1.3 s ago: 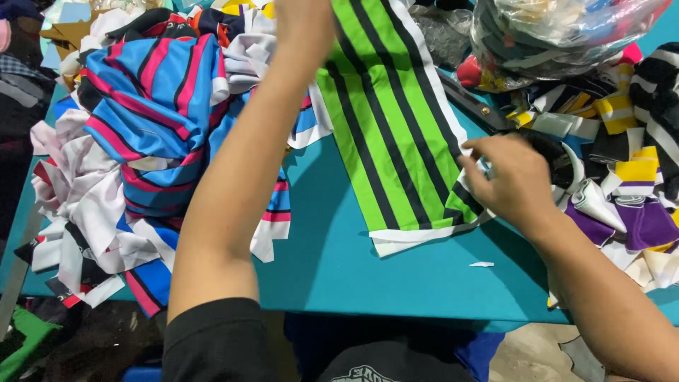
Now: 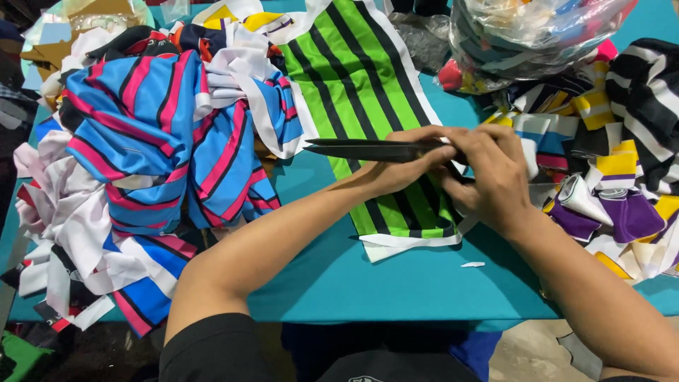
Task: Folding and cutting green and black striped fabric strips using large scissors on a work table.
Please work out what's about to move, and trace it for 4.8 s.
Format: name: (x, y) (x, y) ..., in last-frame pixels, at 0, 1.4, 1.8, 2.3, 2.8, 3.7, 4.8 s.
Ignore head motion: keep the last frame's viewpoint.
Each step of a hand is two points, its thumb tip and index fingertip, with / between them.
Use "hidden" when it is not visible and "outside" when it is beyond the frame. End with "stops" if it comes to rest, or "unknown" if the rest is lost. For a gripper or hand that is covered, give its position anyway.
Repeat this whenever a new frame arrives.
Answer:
green and black striped fabric: (366, 111) (366, 111) (366, 111) (366, 111) (383, 102) (375, 105) (368, 93)
large black scissors: (408, 152) (401, 124) (412, 131) (473, 103) (447, 102) (461, 96) (451, 87)
left hand: (458, 149)/(468, 134) (430, 113)/(429, 127) (442, 130)/(443, 134) (446, 167)/(438, 172) (384, 92)/(385, 74) (357, 127)/(358, 114) (395, 175)/(377, 109)
right hand: (437, 163)/(443, 134) (449, 176)/(447, 112) (472, 170)/(464, 117) (482, 158)/(485, 117) (438, 173)/(449, 136) (450, 159)/(477, 121) (446, 157)/(476, 114)

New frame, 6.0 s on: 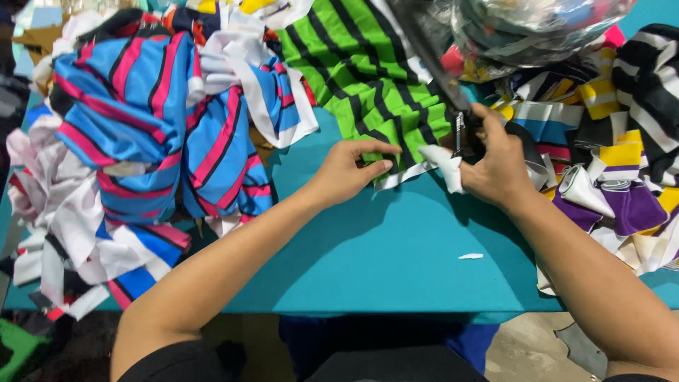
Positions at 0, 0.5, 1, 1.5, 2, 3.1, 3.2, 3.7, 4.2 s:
green and black striped fabric: (369, 83) (372, 70) (368, 72) (358, 64) (350, 60) (350, 53) (344, 48) (356, 41) (351, 42)
large black scissors: (448, 83) (457, 79) (455, 82) (450, 157) (445, 148) (430, 79) (428, 87) (420, 138) (410, 142)
left hand: (390, 166)/(402, 152) (406, 155)/(420, 136) (394, 145)/(408, 133) (384, 130)/(388, 102) (363, 112)/(358, 79) (368, 103)/(373, 81) (361, 82)/(359, 55) (337, 63)/(326, 30) (357, 85)/(348, 48)
right hand: (440, 151)/(473, 109) (442, 148)/(476, 104) (447, 150)/(467, 98) (484, 208)/(444, 189) (493, 211)/(448, 172) (429, 158)/(436, 88) (446, 122)/(430, 114) (452, 147)/(474, 206) (443, 166)/(414, 164)

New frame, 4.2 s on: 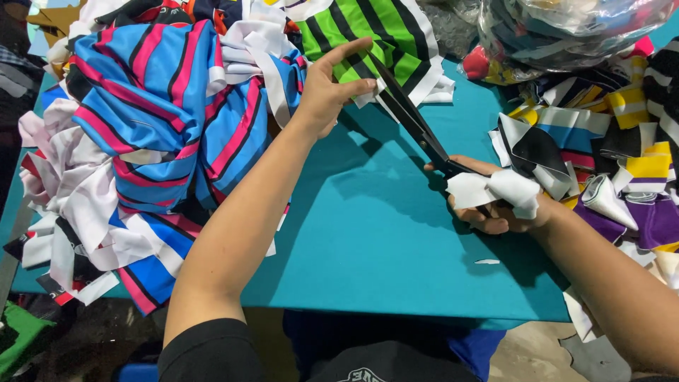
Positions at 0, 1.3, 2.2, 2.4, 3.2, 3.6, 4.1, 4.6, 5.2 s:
left hand: (375, 82)/(367, 43) (389, 99)/(376, 42) (376, 76)/(371, 40) (379, 85)/(373, 45) (393, 96)/(376, 42) (367, 66)/(369, 44) (385, 91)/(373, 42) (385, 94)/(373, 42) (383, 88)/(374, 45)
right hand: (461, 168)/(430, 165) (451, 166)/(428, 176) (457, 211)/(427, 176) (456, 204)/(426, 177) (457, 218)/(427, 176) (453, 215)/(425, 177) (453, 194)/(430, 176) (463, 217)/(429, 177) (452, 193)/(429, 179)

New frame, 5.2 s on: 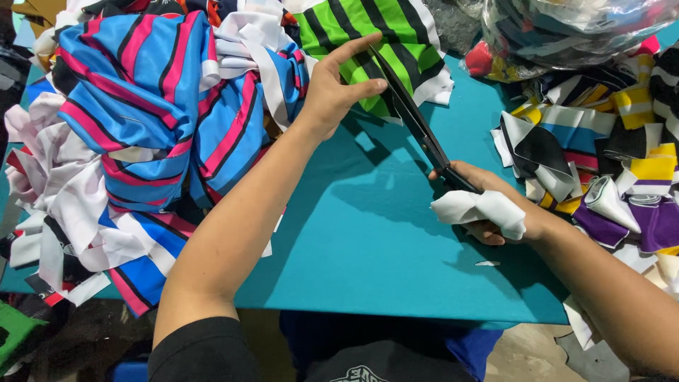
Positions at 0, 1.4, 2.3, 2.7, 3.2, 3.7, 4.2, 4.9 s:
left hand: (385, 85)/(376, 39) (391, 89)/(377, 33) (387, 85)/(376, 36) (391, 90)/(377, 35) (367, 59)/(368, 33) (392, 90)/(372, 29) (377, 69)/(373, 31) (396, 95)/(380, 34)
right hand: (455, 194)/(431, 179) (456, 200)/(433, 176) (459, 205)/(431, 177) (462, 204)/(431, 179) (458, 213)/(429, 179) (455, 200)/(431, 176) (455, 199)/(429, 178) (463, 211)/(435, 181)

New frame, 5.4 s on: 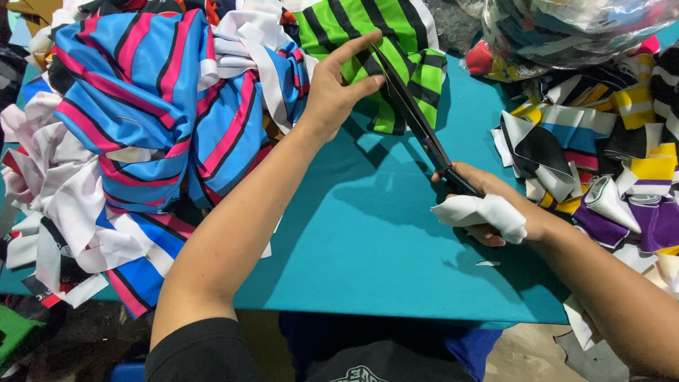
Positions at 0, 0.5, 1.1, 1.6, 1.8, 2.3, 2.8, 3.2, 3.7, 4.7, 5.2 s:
left hand: (383, 78)/(376, 34) (399, 100)/(383, 31) (401, 102)/(380, 31) (386, 76)/(377, 33) (389, 84)/(376, 33) (394, 93)/(378, 32) (377, 70)/(378, 39) (391, 87)/(377, 31) (391, 92)/(378, 33) (393, 93)/(376, 29) (380, 75)/(374, 30)

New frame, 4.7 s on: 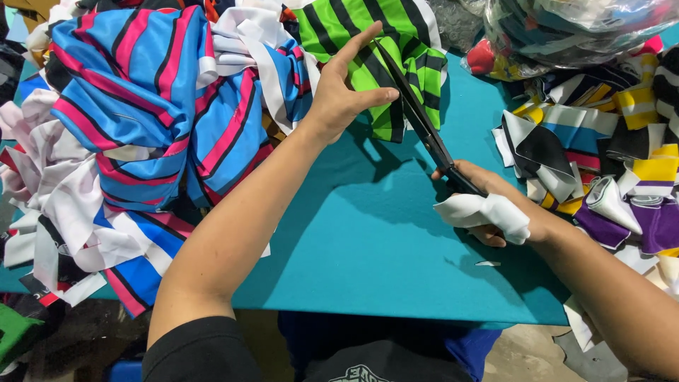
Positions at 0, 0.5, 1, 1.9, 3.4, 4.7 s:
green and black striped fabric: (388, 48) (386, 48) (387, 48) (387, 47) (376, 52) (381, 62)
large black scissors: (430, 138) (427, 140) (430, 140) (428, 140) (460, 53) (496, 134)
left hand: (394, 92)/(378, 27) (382, 74)/(376, 29) (390, 86)/(380, 34) (382, 80)/(376, 38) (378, 77)/(391, 66) (386, 96)/(401, 89)
right hand: (457, 206)/(434, 178) (454, 204)/(429, 181) (455, 209)/(432, 180) (458, 206)/(432, 181) (436, 134)/(474, 66) (500, 207)/(528, 148)

